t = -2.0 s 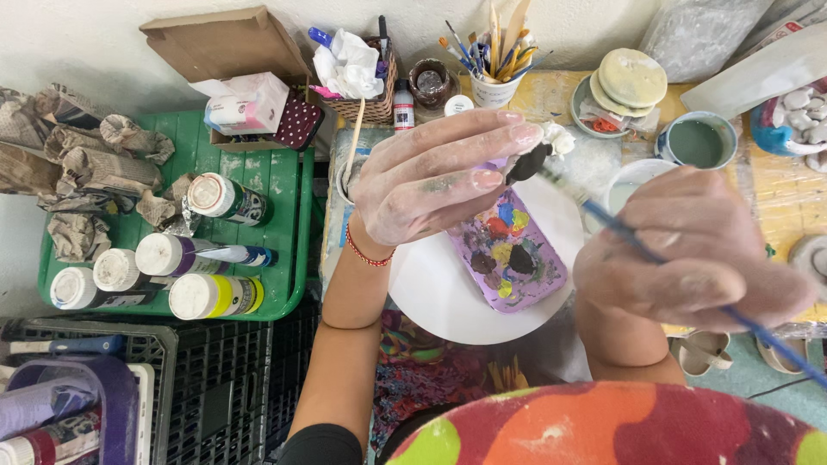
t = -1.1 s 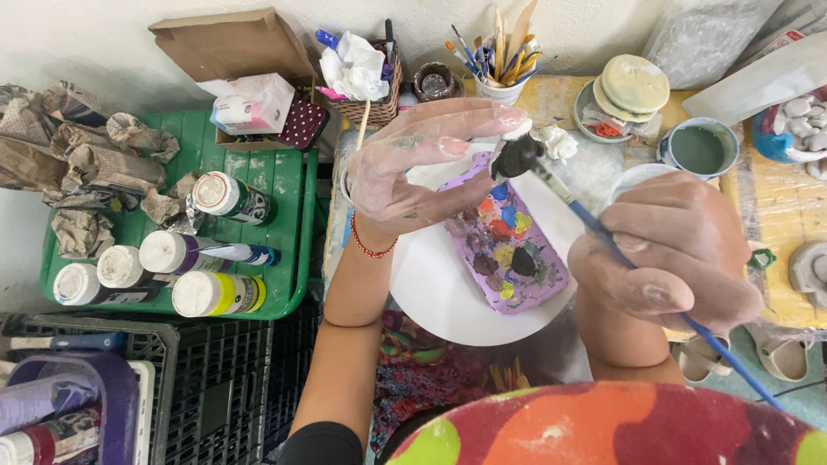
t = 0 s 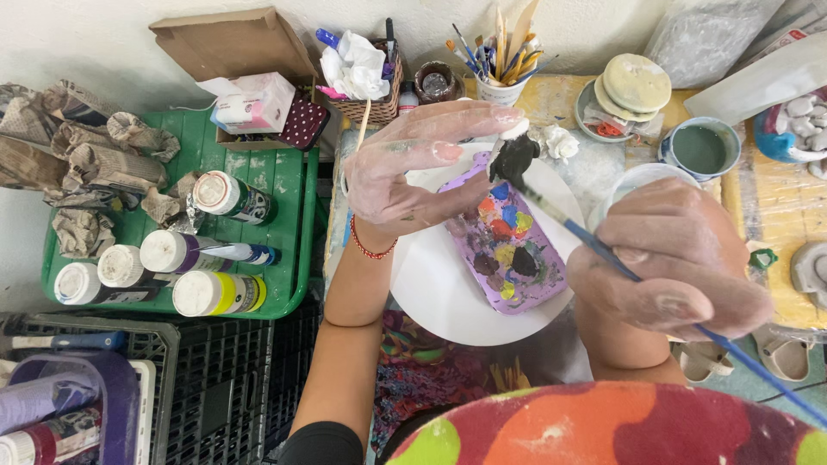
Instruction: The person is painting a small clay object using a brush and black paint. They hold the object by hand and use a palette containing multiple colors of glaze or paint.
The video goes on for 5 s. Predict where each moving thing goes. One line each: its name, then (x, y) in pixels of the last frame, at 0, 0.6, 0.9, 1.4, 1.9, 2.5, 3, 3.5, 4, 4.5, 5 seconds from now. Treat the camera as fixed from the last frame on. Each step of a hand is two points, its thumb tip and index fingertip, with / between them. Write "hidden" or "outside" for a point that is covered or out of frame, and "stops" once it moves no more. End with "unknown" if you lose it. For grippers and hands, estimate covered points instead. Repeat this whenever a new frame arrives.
small black and white clay figurine: (514, 155) (517, 157) (521, 157) (520, 158) (503, 175) (489, 182) (482, 177) (461, 172) (500, 166) (510, 166) (514, 162)
blue-handled paintbrush: (653, 287) (634, 281) (634, 277) (639, 299) (695, 195) (678, 156) (637, 152) (605, 151) (668, 217) (671, 255) (671, 276)
left hand: (492, 176)/(465, 147) (494, 185)/(473, 150) (497, 174)/(480, 144) (497, 178)/(480, 147) (478, 207)/(444, 159) (467, 218)/(426, 147) (458, 212)/(407, 140) (442, 200)/(390, 132) (477, 202)/(458, 169) (499, 176)/(472, 162) (505, 177)/(476, 160)
right hand: (678, 283)/(677, 244) (682, 302)/(689, 255) (684, 299)/(690, 247) (679, 315)/(671, 259) (789, 198)/(723, 180) (747, 133)/(679, 143) (692, 111)/(638, 150) (654, 109)/(609, 149) (732, 219)/(750, 163) (672, 240)/(703, 188) (666, 253)/(689, 199)

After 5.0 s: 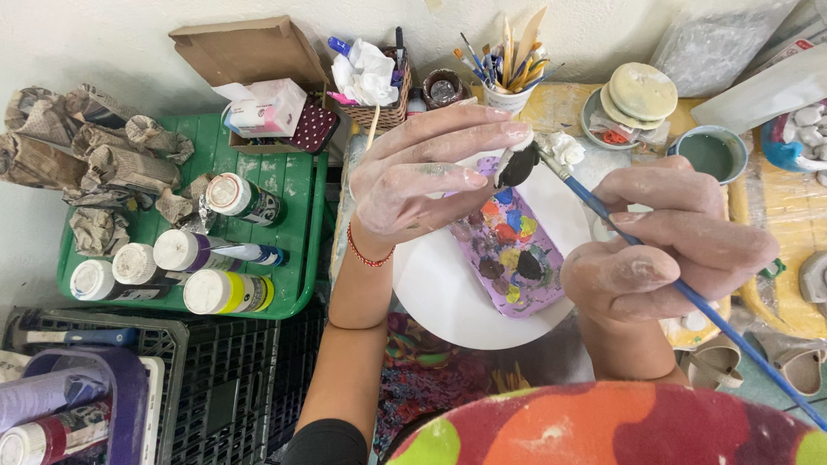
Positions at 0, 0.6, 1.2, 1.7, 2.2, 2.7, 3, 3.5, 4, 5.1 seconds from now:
small black and white clay figurine: (518, 164) (513, 154) (448, 194) (444, 190) (447, 174) stops
blue-handled paintbrush: (672, 276) (672, 244) (655, 230) (633, 277) (597, 283) (574, 277) (561, 278) (606, 273) (596, 276) (589, 281)
left hand: (509, 179)/(481, 161) (496, 176)/(474, 158) (441, 203)/(413, 138) (441, 198)/(408, 134) (443, 171)/(415, 122) (442, 175)/(417, 118) (430, 182)/(416, 122) (431, 184)/(417, 121) (431, 184)/(417, 120) (423, 181)/(413, 121)
right hand: (667, 254)/(691, 201) (716, 256)/(710, 200) (721, 253)/(671, 209) (654, 308)/(657, 249) (534, 256)/(567, 252) (562, 271)/(609, 260) (525, 249)/(570, 259) (626, 300)/(627, 242) (604, 307)/(614, 245) (602, 303)/(585, 249)

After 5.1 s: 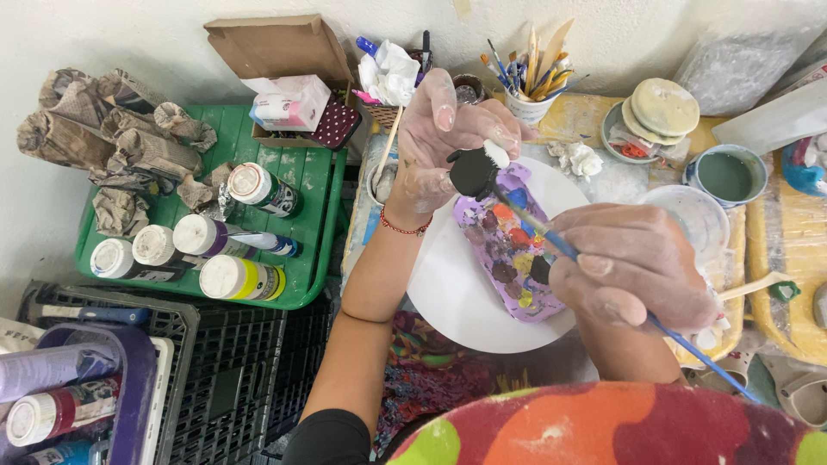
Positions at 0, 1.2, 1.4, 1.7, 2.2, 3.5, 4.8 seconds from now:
small black and white clay figurine: (476, 171) (490, 158) (493, 155) (495, 154) (495, 154) (491, 142) (500, 140)
blue-handled paintbrush: (614, 287) (664, 216) (650, 197) (650, 193) (661, 202) (661, 267) (650, 277)
left hand: (453, 179)/(445, 120) (469, 175)/(461, 115) (471, 170)/(462, 111) (475, 166)/(463, 116) (474, 168)/(464, 113) (468, 163)/(451, 112) (481, 166)/(444, 112)
right hand: (628, 309)/(610, 255) (704, 193)/(680, 187) (665, 189)/(646, 176) (655, 192)/(646, 165) (678, 199)/(671, 174) (674, 281)/(686, 239) (627, 285)/(676, 239)

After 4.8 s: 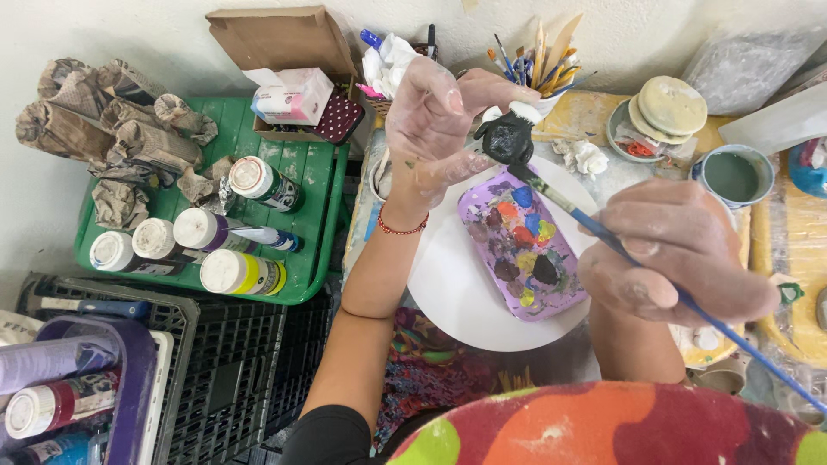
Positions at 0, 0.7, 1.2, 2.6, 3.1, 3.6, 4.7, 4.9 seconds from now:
small black and white clay figurine: (508, 137) (504, 134) (509, 136) (511, 137) (535, 151) stops
blue-handled paintbrush: (659, 278) (601, 274) (601, 269) (667, 279) (648, 287) (660, 287) (650, 287) (666, 293)
left hand: (488, 163)/(451, 108) (486, 159)/(447, 111) (483, 159)/(447, 119) (495, 163)/(449, 118) (514, 175)/(469, 149) (517, 170)/(477, 156) (524, 162)/(502, 172) (522, 154)/(500, 165)
right hand: (636, 286)/(686, 240) (592, 298)/(631, 263) (566, 241)/(629, 262) (672, 281)/(780, 271) (645, 279)/(695, 254) (658, 291)/(700, 259) (652, 303)/(679, 256) (667, 298)/(685, 249)

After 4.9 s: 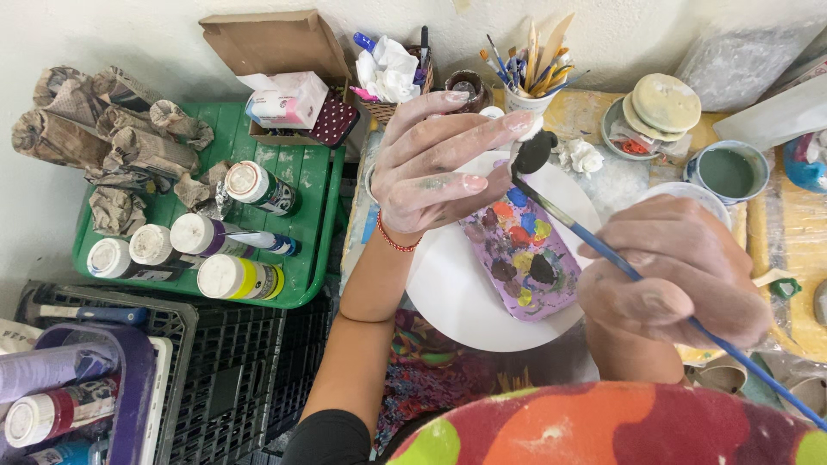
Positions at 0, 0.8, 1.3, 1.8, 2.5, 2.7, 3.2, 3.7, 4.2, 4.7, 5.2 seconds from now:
small black and white clay figurine: (532, 151) (529, 156) (529, 155) (536, 154) (535, 152) (538, 150) (536, 149) (537, 152) (536, 152) (527, 124) (542, 146)
blue-handled paintbrush: (659, 292) (712, 193) (774, 110) (696, 126) (684, 122) (685, 116) (679, 109) (674, 107) (667, 108) (733, 141) (690, 155)
left hand: (515, 154)/(491, 166) (512, 183)/(460, 144) (503, 189)/(456, 138) (511, 189)/(479, 142) (512, 176)/(472, 107) (511, 183)/(468, 98) (512, 185)/(456, 93) (516, 188)/(452, 82) (517, 189)/(445, 95) (518, 151)/(457, 106) (532, 162)/(489, 139)
right hand: (660, 297)/(678, 248) (806, 204)/(751, 174) (749, 204)/(714, 141) (538, 170)/(642, 159) (539, 161)/(640, 163) (537, 167)/(643, 154) (535, 172)/(636, 144) (540, 175)/(632, 146) (543, 169)/(636, 133) outside/(719, 153) (748, 123)/(688, 147)

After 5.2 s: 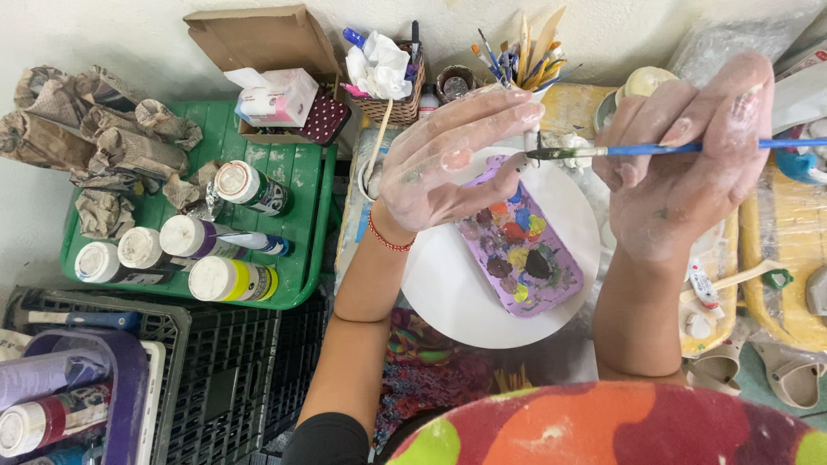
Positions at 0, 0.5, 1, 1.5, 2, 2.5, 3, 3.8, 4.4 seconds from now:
small black and white clay figurine: (532, 142) (539, 156) (536, 157) (541, 163) (550, 169) (545, 165) (551, 158) stops
blue-handled paintbrush: (682, 149) (679, 147) (689, 155) (683, 142) (679, 139) (705, 172) (677, 279) (669, 279) (663, 275)
left hand: (524, 158)/(477, 135) (529, 163)/(475, 154) (526, 160)/(466, 151) (536, 170)/(486, 162) (531, 166)/(511, 181) (533, 165)/(500, 173) (528, 178)/(519, 174) (523, 181)/(520, 170) (520, 179)/(520, 170)
right hand: (740, 114)/(680, 140) (751, 106)/(685, 139) (777, 127)/(717, 132) (773, 113)/(687, 148) (754, 99)/(680, 126) (812, 180)/(722, 160) (684, 302)/(687, 240) (704, 310)/(692, 247) (683, 296)/(675, 240)

